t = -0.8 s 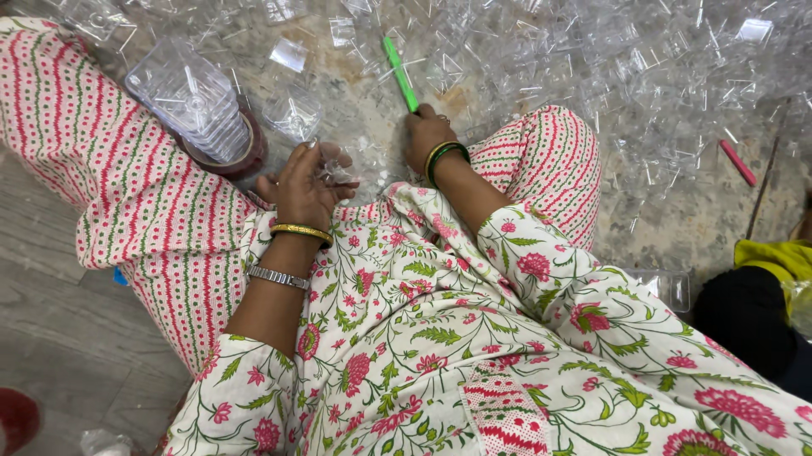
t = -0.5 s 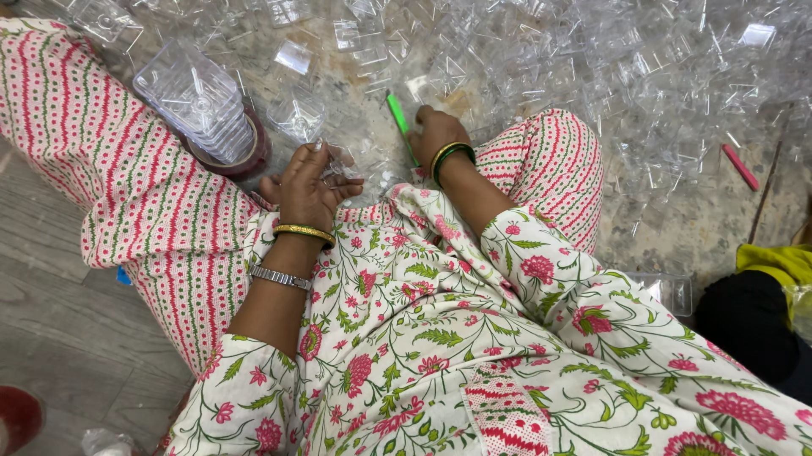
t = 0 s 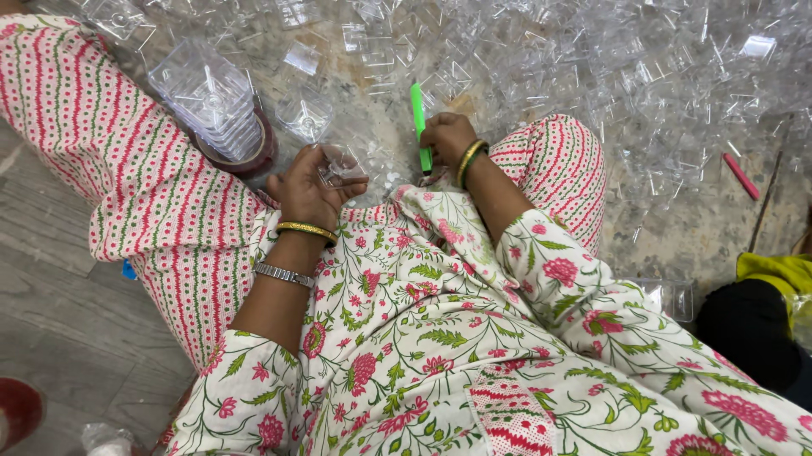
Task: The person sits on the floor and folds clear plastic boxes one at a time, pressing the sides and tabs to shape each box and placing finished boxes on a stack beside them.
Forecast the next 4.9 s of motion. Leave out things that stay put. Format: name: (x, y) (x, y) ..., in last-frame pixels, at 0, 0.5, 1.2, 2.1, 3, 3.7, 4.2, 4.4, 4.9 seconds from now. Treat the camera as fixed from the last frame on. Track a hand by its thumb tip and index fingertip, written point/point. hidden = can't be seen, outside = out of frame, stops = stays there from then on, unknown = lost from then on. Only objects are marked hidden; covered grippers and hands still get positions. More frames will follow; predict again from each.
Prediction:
green utility knife: (420, 124) (401, 131) (404, 151) (370, 166) (392, 136) (325, 127) (344, 72) (377, 95) (366, 108)
clear plastic box: (343, 165) (329, 173) (334, 182) (333, 176) (343, 167) (309, 124) (311, 111) stops
clear plastic box: hidden hidden hidden hidden hidden hidden (308, 71) (350, 95) (354, 105)
left hand: (314, 145)/(334, 145) (303, 146)/(323, 161) (306, 149)/(330, 173) (284, 152)/(294, 150) (314, 155)/(323, 161) (285, 142)/(317, 138) (292, 141)/(315, 140) (292, 141)/(316, 142) (339, 154)/(338, 145)
right hand: (415, 134)/(416, 125) (401, 140)/(389, 117) (381, 153)/(392, 157) (374, 155)/(381, 190) (391, 139)/(390, 153) (321, 131)/(315, 111) (344, 87)/(305, 48) (363, 113)/(361, 78) (359, 122)/(348, 66)

